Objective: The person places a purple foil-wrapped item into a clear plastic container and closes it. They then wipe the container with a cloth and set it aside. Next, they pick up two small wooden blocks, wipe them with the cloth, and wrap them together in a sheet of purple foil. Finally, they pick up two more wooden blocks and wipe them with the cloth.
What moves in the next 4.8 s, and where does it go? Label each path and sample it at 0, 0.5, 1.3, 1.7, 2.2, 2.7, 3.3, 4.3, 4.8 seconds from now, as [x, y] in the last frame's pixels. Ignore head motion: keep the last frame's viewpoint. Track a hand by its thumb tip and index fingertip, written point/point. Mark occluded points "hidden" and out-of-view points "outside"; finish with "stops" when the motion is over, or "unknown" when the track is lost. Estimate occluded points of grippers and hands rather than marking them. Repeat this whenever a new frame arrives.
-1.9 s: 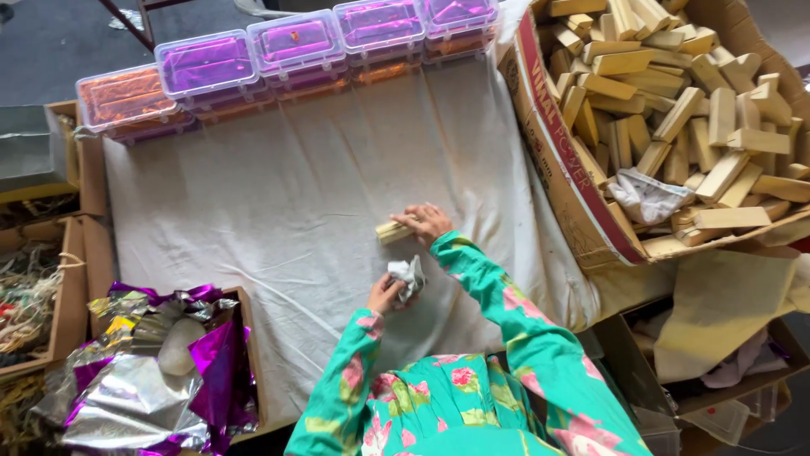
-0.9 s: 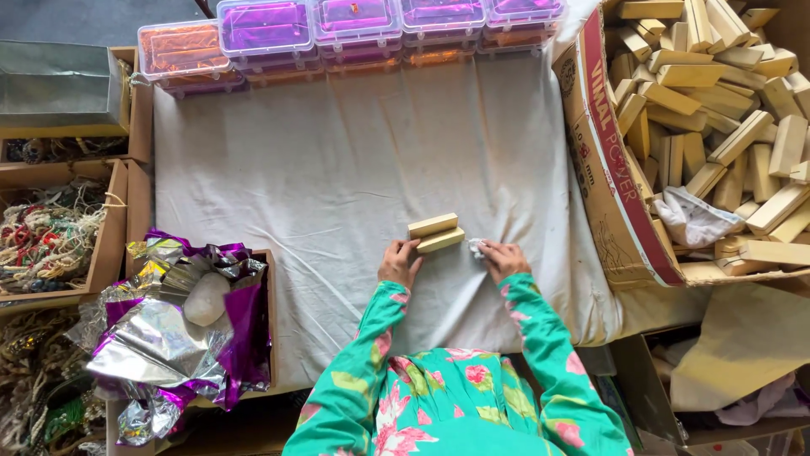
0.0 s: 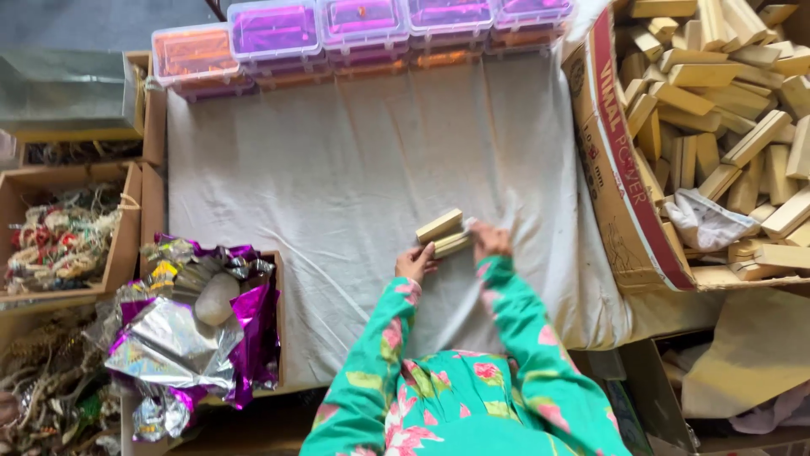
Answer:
small white cloth: [470, 225] [436, 243] [440, 242] [442, 242] [442, 245] [471, 223] [446, 233] stops
small wooden block: [452, 244] [458, 234] [460, 234] [460, 232] [457, 232] [449, 235] [455, 224] [453, 235] [461, 231]
right hand: [472, 234]/[468, 225] [441, 258]/[436, 248] [452, 257]/[441, 246] [459, 252]/[445, 244] [450, 261]/[435, 251] [478, 233]/[475, 218] [447, 248]/[434, 238] [464, 246]/[449, 235] [451, 251]/[438, 241]

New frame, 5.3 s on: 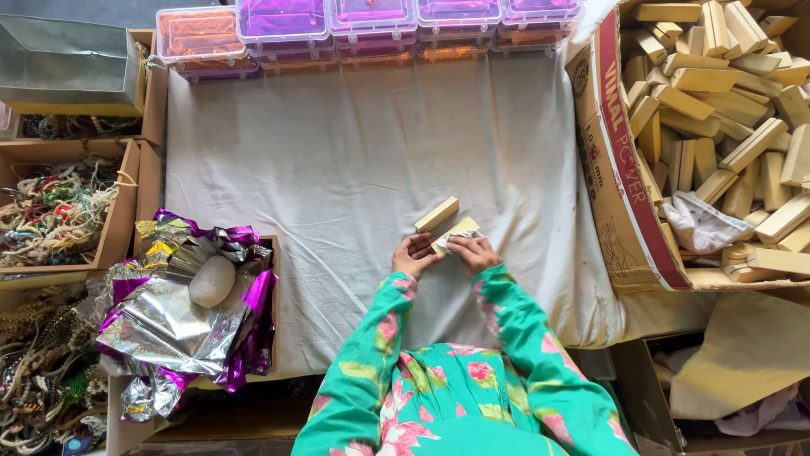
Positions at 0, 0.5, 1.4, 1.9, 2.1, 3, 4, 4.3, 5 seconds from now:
small white cloth: [461, 238] [449, 236] [440, 239] [460, 218] [446, 239] [461, 218] [463, 210] [466, 214] [430, 240]
right hand: [460, 253]/[448, 243] [462, 247]/[449, 237] [457, 248]/[445, 239] [470, 226]/[462, 216] [455, 244]/[444, 234] [468, 233]/[453, 221] [473, 221]/[467, 210] [473, 228]/[468, 217] [446, 249]/[433, 243]

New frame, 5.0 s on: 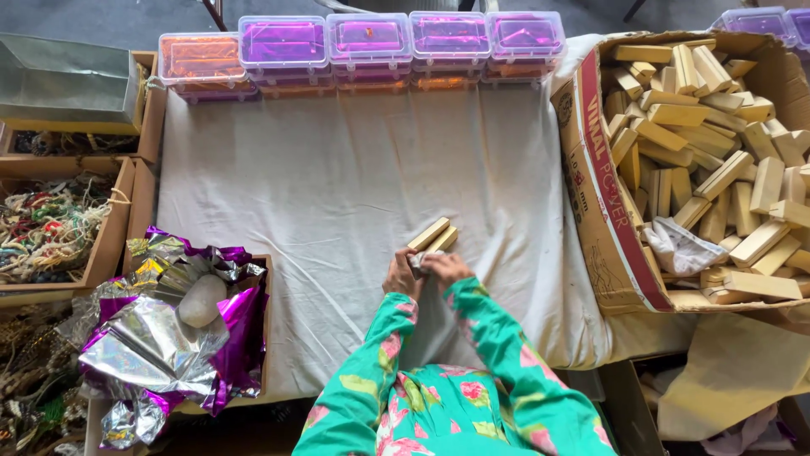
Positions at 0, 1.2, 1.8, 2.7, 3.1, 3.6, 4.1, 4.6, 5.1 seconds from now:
small white cloth: [420, 260] [431, 258] [453, 237] [447, 254] [443, 259] [443, 259] [445, 255] [444, 254] [480, 235]
left hand: [425, 271]/[410, 251] [427, 273]/[411, 255] [429, 274]/[428, 261] stops
right hand: [436, 269]/[423, 263] [436, 272]/[425, 263] [463, 248]/[455, 240] [443, 269]/[433, 260] [441, 271]/[431, 263] [439, 271]/[430, 265] [435, 268]/[426, 259] [434, 268]/[429, 261] [480, 241]/[479, 231]

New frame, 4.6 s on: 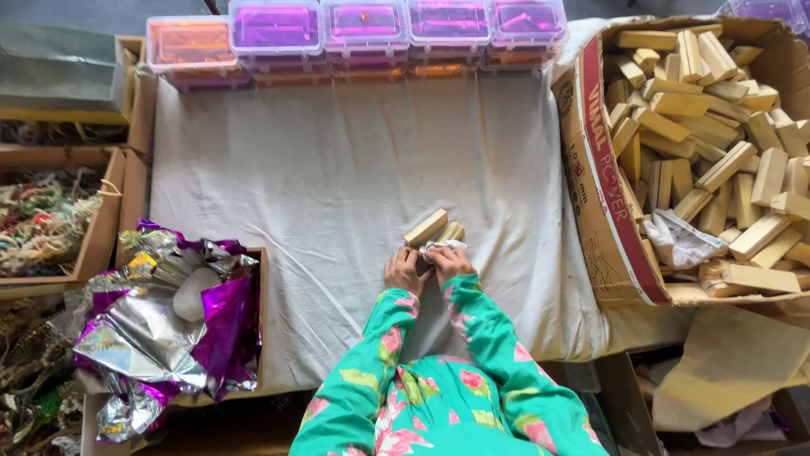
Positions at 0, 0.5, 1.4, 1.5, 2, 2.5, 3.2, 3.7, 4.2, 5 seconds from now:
small white cloth: [443, 247] [479, 228] [452, 231] [455, 232] [450, 232] [444, 239] [452, 237] [437, 252] [434, 249] [444, 237]
small wooden block: [449, 236] [439, 241] [435, 246] [435, 248] [435, 250] [432, 255] [436, 253] [442, 242] [446, 244] [429, 254]
left hand: [432, 270]/[421, 258] [427, 265]/[421, 254] [430, 263]/[417, 243] [431, 263]/[412, 242] [433, 266]/[414, 247] [434, 264]/[411, 246] [437, 264]/[418, 246] [420, 248]/[425, 253] [414, 249]/[424, 268] [414, 245]/[427, 263]
right hand: [433, 261]/[428, 254] [479, 233]/[478, 224] [458, 242]/[453, 232] [459, 244]/[452, 233] [457, 243]/[446, 234] [441, 252]/[433, 244] [458, 249]/[447, 239] [441, 266]/[430, 256] [435, 258]/[426, 249] [447, 245]/[438, 240]

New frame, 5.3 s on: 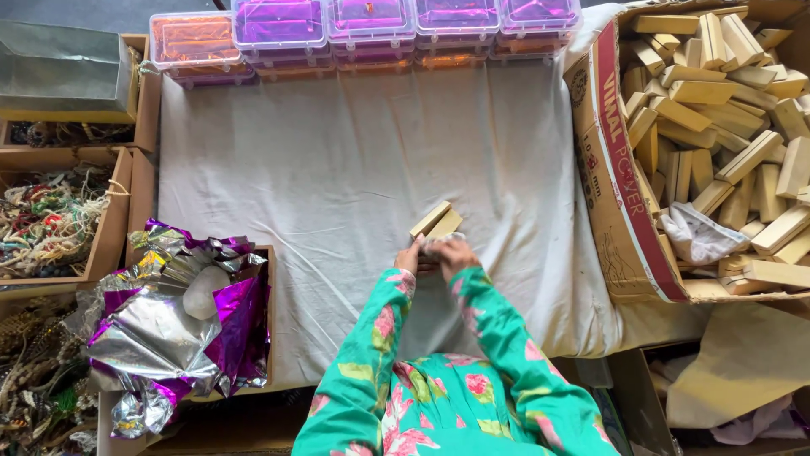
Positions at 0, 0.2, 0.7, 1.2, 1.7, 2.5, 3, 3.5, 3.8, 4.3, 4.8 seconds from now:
small white cloth: [444, 242] [457, 217] [468, 219] [468, 220] [466, 226] [439, 227] [439, 231] [436, 229] [457, 202] stops
small wooden block: [444, 227] [440, 234] [410, 209] [406, 211] [400, 214] stops
left hand: [420, 234]/[431, 249] [423, 233]/[437, 251] [401, 229]/[400, 234] [429, 236]/[418, 217] [419, 236]/[419, 221] [425, 252]/[418, 235] [424, 247]/[419, 233] [422, 246]/[417, 237] [430, 250]/[423, 234] stops
right hand: [439, 252]/[431, 244] [463, 227]/[455, 218] [470, 228]/[464, 219] [470, 227]/[464, 218] [465, 237]/[462, 225] [439, 240]/[427, 231] [431, 250]/[420, 241] [426, 255]/[414, 247] [452, 223]/[439, 214] stops

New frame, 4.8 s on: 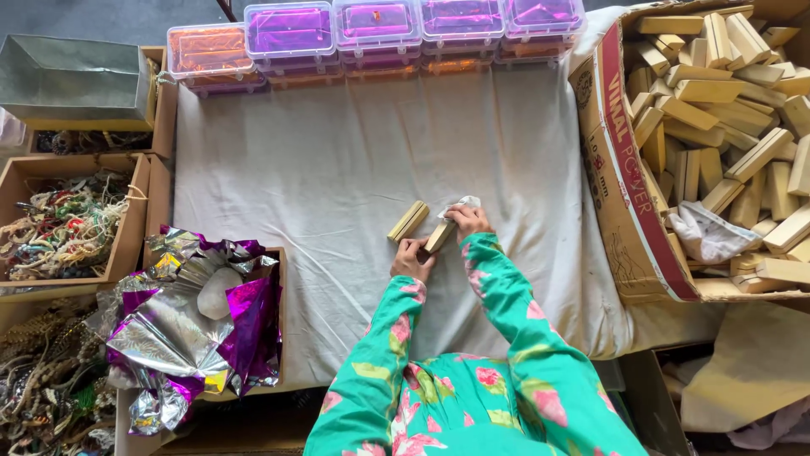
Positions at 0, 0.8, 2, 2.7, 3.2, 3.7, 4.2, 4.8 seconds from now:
small white cloth: [463, 205] [479, 220] [461, 243] [473, 218] [475, 216] [471, 216] [461, 228] [462, 221]
small wooden block: [440, 236] [448, 238] [458, 234] [453, 245] [454, 243] [452, 243] [440, 224] [445, 242]
left hand: [436, 254]/[427, 241] [429, 258]/[433, 242] [446, 267]/[438, 252] [449, 265]/[440, 250] [449, 266]/[440, 250] [447, 264]/[437, 249] [450, 251]/[424, 232] [440, 255]/[435, 240]
right hand: [458, 225]/[444, 215] [485, 228]/[479, 214] [458, 259]/[443, 248] [463, 230]/[457, 223] [463, 226]/[459, 219] [461, 226]/[457, 218] [452, 238]/[448, 228] [454, 239]/[446, 228]

